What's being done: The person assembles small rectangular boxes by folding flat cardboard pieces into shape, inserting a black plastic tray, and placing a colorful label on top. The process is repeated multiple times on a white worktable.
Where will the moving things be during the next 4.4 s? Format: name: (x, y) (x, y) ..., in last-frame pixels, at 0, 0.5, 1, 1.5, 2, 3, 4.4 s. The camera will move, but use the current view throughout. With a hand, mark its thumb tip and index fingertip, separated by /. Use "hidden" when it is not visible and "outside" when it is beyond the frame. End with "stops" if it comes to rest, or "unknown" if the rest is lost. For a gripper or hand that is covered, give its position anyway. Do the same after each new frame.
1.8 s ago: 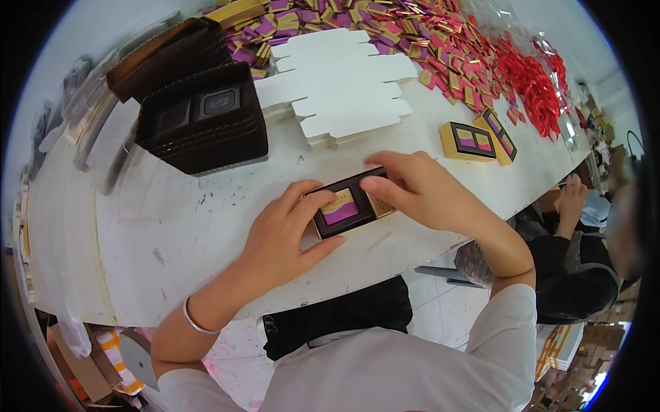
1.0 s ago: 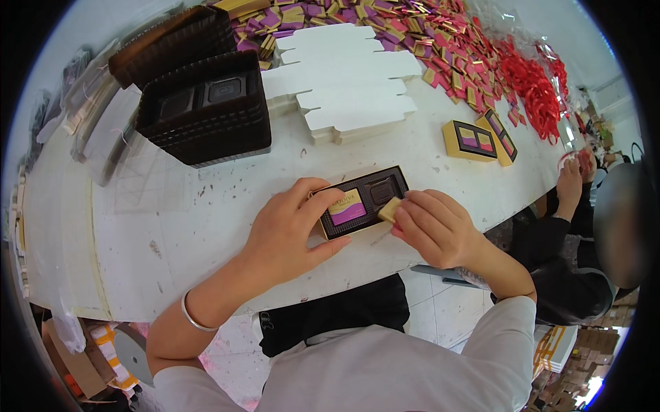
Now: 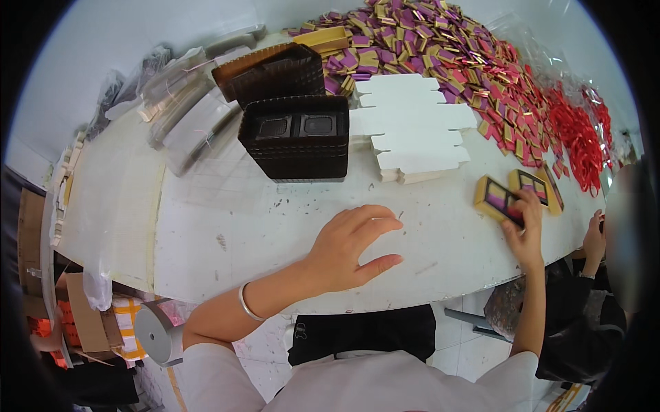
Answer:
gold box with black tray and purple label: (500, 202) (514, 178) stops
pink and gold label piece: (514, 212) (523, 189) stops
white and gold foldable cardboard box: (412, 124) (412, 124) (417, 124) (430, 108) (410, 266) (406, 287) (382, 273)
left hand: (394, 260)/(397, 227) (379, 244)/(383, 231) (373, 246)/(375, 234) (394, 253)/(404, 234) (376, 283)/(385, 273) (382, 302)/(379, 287) (357, 302)/(365, 273)
right hand: (500, 220)/(513, 206) (434, 173)/(437, 141) (436, 166)/(430, 143) (456, 126)/(454, 117) (418, 283)/(421, 273) (405, 320)/(390, 301) (385, 288)/(387, 280)

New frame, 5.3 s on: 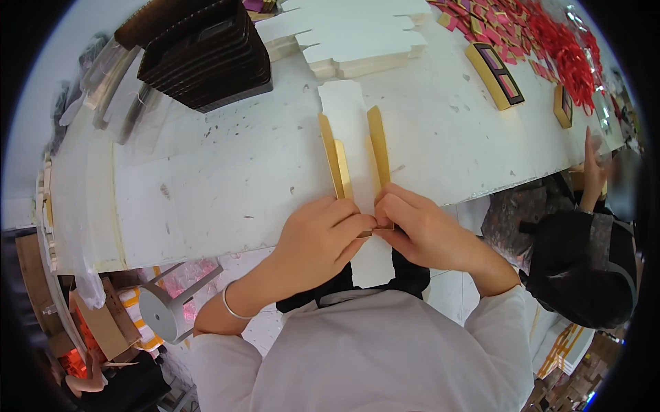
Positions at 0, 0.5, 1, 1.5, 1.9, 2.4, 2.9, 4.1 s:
white and gold foldable cardboard box: (357, 180) (344, 177) (351, 167) (353, 170) (350, 170) (328, 185) (327, 176) (325, 170)
left hand: (363, 233)/(366, 229) (362, 241)/(361, 226) (353, 216)/(357, 195) (349, 234)/(353, 223) (337, 240)/(339, 232) (321, 233)/(328, 226) (338, 231)/(331, 227) (332, 220)/(325, 190)
right hand: (380, 236)/(384, 226) (377, 231)/(371, 219) (373, 227)/(370, 213) (381, 233)/(375, 217) (390, 216)/(383, 202) (397, 212)/(374, 191) (360, 222)/(369, 216) (352, 218)/(346, 204)

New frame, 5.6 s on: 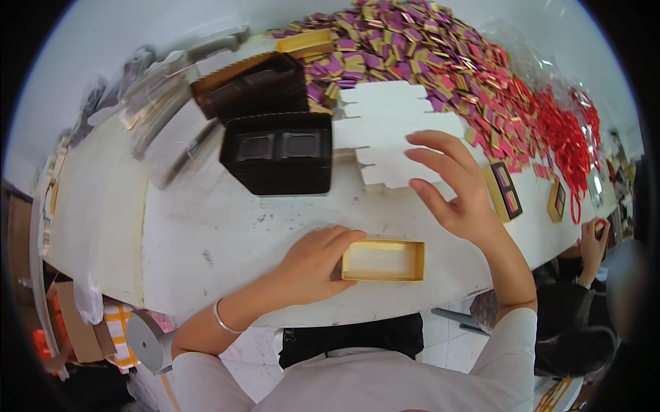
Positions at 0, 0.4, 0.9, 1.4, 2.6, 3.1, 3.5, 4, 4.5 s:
black plastic tray insert: (278, 143) (279, 143) (426, 242) (396, 255) (393, 252) (376, 256) (379, 260) (374, 259) (378, 255)
right hand: (411, 183)/(413, 157) (336, 170)/(335, 160) (465, 198)/(458, 200) (406, 247)/(420, 218) (413, 273)/(386, 241) (383, 286)/(361, 247) (435, 264)/(414, 254) (428, 266)/(412, 253) (434, 246)/(431, 207)

